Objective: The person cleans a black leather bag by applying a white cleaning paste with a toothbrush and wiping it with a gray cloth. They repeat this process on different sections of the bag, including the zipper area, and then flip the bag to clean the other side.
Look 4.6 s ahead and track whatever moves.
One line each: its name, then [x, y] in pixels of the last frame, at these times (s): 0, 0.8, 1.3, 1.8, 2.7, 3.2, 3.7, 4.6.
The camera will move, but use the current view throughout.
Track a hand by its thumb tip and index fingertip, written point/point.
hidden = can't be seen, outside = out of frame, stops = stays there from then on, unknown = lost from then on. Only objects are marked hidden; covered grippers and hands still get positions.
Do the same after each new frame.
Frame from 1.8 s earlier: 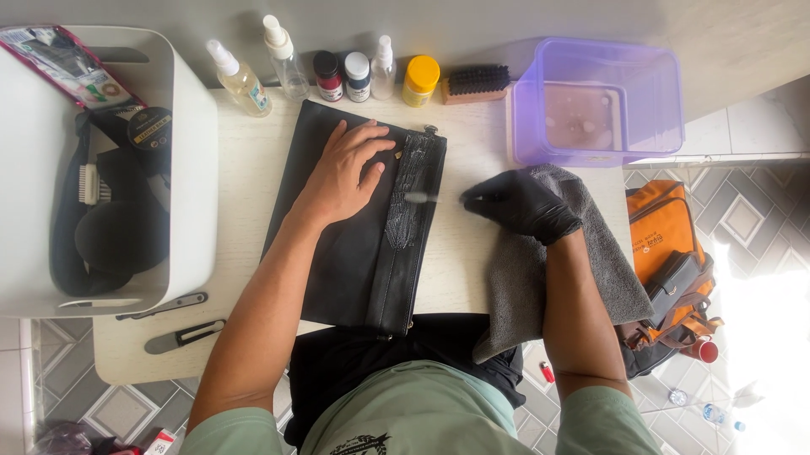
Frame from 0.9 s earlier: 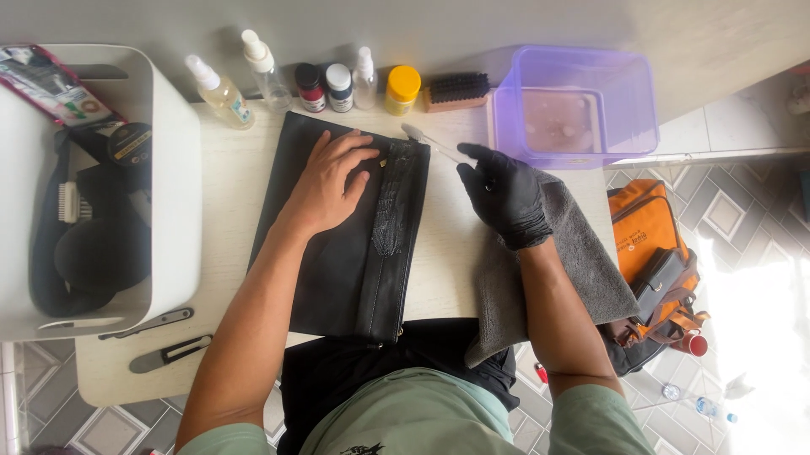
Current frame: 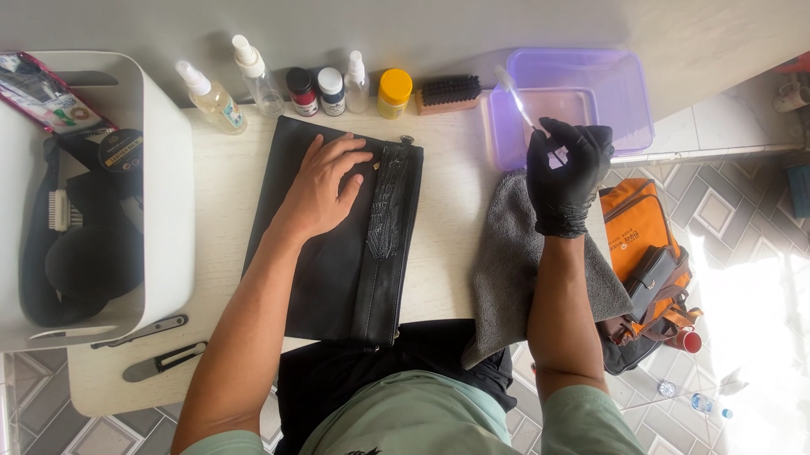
gray microfiber cloth: [539, 263] [539, 263] [539, 263] [539, 263] [525, 293] [456, 272] [464, 264] [465, 270]
left hand: [360, 177]/[370, 159] [360, 177]/[370, 159] [360, 177]/[370, 160] [355, 174]/[370, 157] [360, 175]/[372, 168] [360, 171]/[364, 141] [349, 170]/[362, 133] [352, 169]/[361, 132]
right hand: [542, 131]/[543, 118] [554, 125]/[549, 121] [581, 123]/[558, 122] [596, 159]/[628, 133] [479, 233]/[481, 207] [369, 277]/[356, 240] [382, 181]/[375, 154] [384, 212]/[370, 196]

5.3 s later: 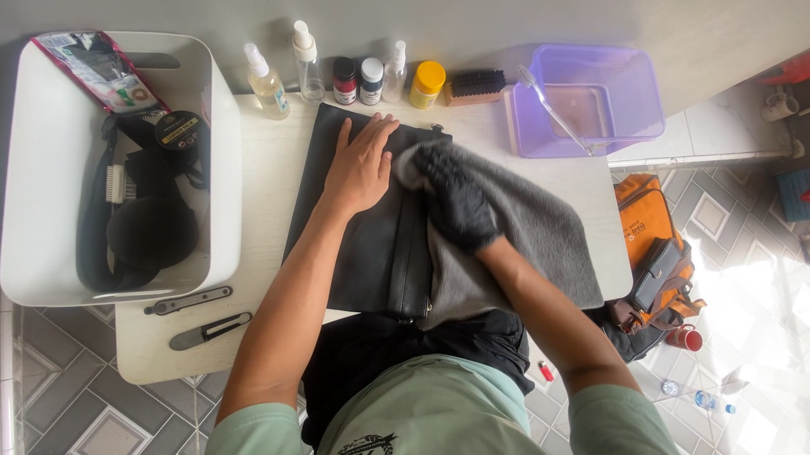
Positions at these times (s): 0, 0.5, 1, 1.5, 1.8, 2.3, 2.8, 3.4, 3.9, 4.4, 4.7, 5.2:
gray microfiber cloth: [502, 231] [501, 222] [499, 220] [502, 250] [495, 274] [506, 223] [505, 225] [496, 274] [506, 227] [505, 228] [511, 256] [598, 281]
right hand: [422, 186]/[418, 159] [428, 156]/[425, 124] [434, 157]/[432, 131] [429, 244]/[413, 226] [419, 283]/[400, 261] [425, 160]/[421, 133] [429, 179]/[421, 146] [430, 315]/[401, 290] [431, 166]/[427, 144] [432, 206]/[421, 181] [444, 266]/[419, 247] [627, 275]/[628, 267]

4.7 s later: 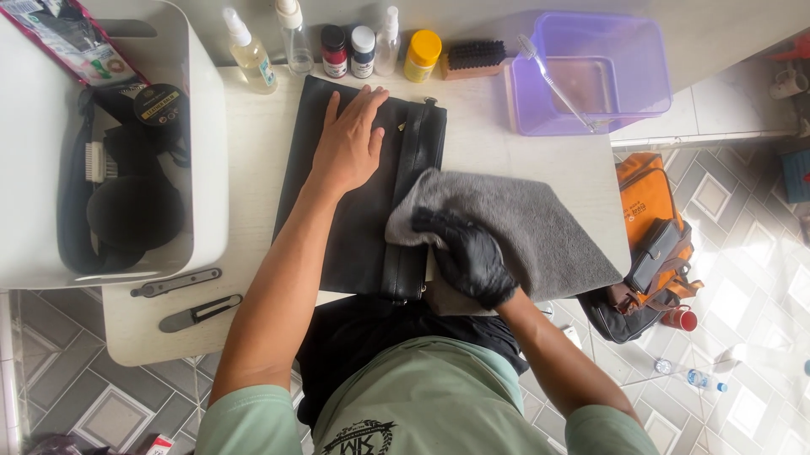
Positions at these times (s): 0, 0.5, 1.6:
gray microfiber cloth: [506, 236] [595, 262] [561, 209]
right hand: [437, 246]/[412, 227] [625, 256]/[626, 247] [502, 234]/[490, 214]

